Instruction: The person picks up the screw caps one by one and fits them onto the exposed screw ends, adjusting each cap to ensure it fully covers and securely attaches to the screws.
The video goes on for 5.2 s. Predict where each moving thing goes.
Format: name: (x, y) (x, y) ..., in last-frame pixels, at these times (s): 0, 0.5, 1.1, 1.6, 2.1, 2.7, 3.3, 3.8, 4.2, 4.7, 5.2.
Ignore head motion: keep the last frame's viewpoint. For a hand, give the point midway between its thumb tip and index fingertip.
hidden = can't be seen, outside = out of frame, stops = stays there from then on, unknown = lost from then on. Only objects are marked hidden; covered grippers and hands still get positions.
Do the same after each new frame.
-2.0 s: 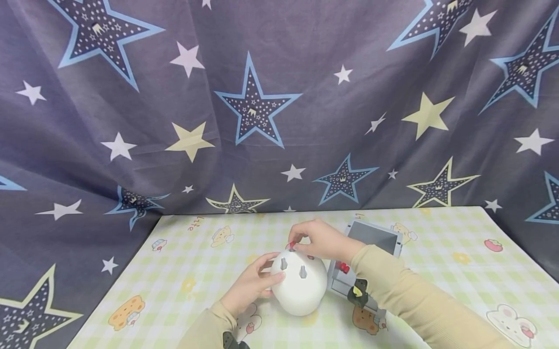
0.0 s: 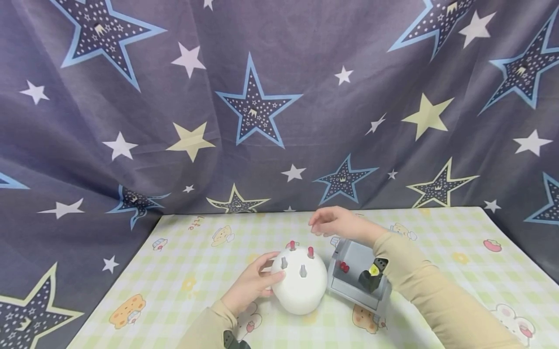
right hand: (305, 228) (330, 233) (341, 247) (342, 258) (340, 264) (338, 267) (338, 267) (338, 270) (339, 269) (339, 268) (342, 260)

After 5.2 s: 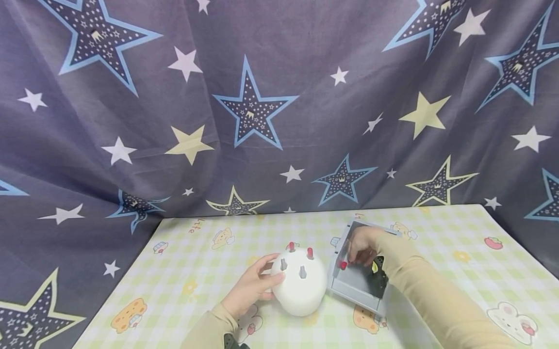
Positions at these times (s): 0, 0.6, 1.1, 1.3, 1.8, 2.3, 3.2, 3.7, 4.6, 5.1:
red screw cap: hidden hidden hidden (348, 230) (345, 229) (339, 231) (333, 228) (321, 231) (287, 251) (284, 254)
right hand: (341, 260) (343, 247) (343, 240) (341, 237) (337, 229) (332, 233) (324, 231) (312, 234) (280, 251) (278, 254)

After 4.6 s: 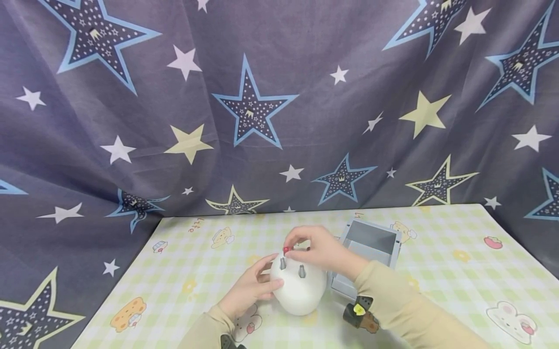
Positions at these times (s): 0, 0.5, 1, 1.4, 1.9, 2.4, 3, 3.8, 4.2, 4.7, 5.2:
right hand: (279, 251) (277, 254) (275, 255) (275, 255) (275, 257) (275, 259) (275, 262) (275, 262) (275, 262) (274, 259) (283, 248)

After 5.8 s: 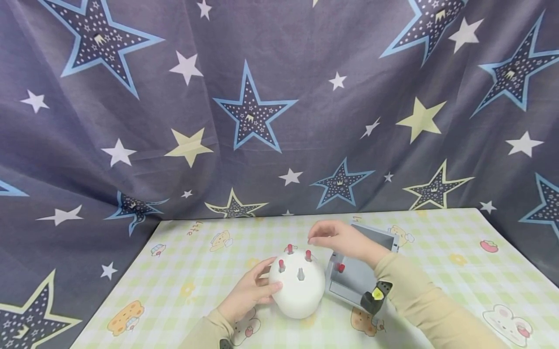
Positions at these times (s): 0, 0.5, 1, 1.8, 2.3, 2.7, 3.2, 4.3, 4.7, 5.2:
right hand: (302, 240) (316, 243) (320, 245) (335, 246) (338, 255) (337, 256) (336, 263) stops

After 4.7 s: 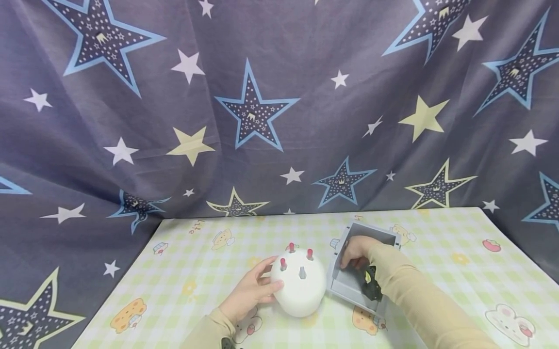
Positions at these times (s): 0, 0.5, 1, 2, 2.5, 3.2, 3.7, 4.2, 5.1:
red screw cap: (343, 267) (346, 263) (352, 260) (351, 251) (351, 248) (350, 245) (350, 244) (351, 241) (347, 234)
right hand: (336, 265) (339, 263) (341, 258) (342, 250) (342, 247) (342, 242) (340, 241) (342, 239) (335, 229)

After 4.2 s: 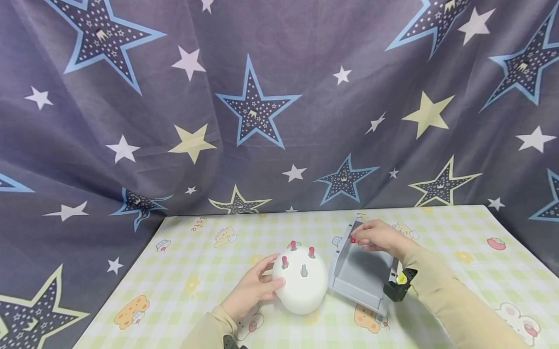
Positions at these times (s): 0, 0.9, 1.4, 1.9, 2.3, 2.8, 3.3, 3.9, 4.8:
red screw cap: (353, 239) (349, 233) (344, 231) (336, 229) (330, 231) (320, 237) (314, 243) (310, 250) (305, 260)
right hand: (344, 237) (337, 227) (334, 225) (327, 225) (321, 228) (310, 236) (304, 245) (300, 252) (296, 261)

